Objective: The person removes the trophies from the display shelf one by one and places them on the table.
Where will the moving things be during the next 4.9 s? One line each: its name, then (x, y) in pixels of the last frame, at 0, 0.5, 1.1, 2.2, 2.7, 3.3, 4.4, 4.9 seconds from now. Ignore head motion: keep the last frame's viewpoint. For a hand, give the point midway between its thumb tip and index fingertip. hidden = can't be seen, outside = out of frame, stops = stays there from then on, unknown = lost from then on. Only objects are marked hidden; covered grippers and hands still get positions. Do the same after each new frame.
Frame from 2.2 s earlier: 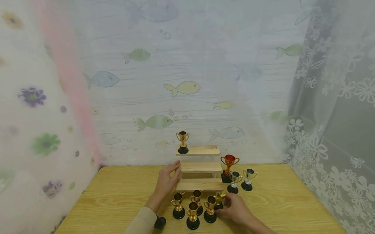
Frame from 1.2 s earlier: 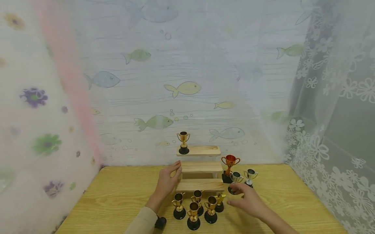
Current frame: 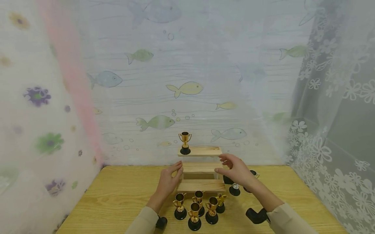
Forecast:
right hand: (215, 162) (209, 155) (205, 151) (195, 148) (191, 148) (185, 148) stops

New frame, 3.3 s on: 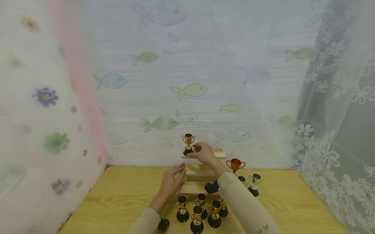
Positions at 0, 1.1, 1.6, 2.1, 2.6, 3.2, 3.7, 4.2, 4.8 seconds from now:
small gold cup trophy with black base: (188, 144) (188, 145) (189, 144) (192, 144) (197, 146) (201, 148) (206, 149) (212, 152) (216, 157)
right hand: (189, 150) (187, 150) (188, 150) (190, 150) (193, 152) (198, 155) (203, 156) (208, 159) (213, 164)

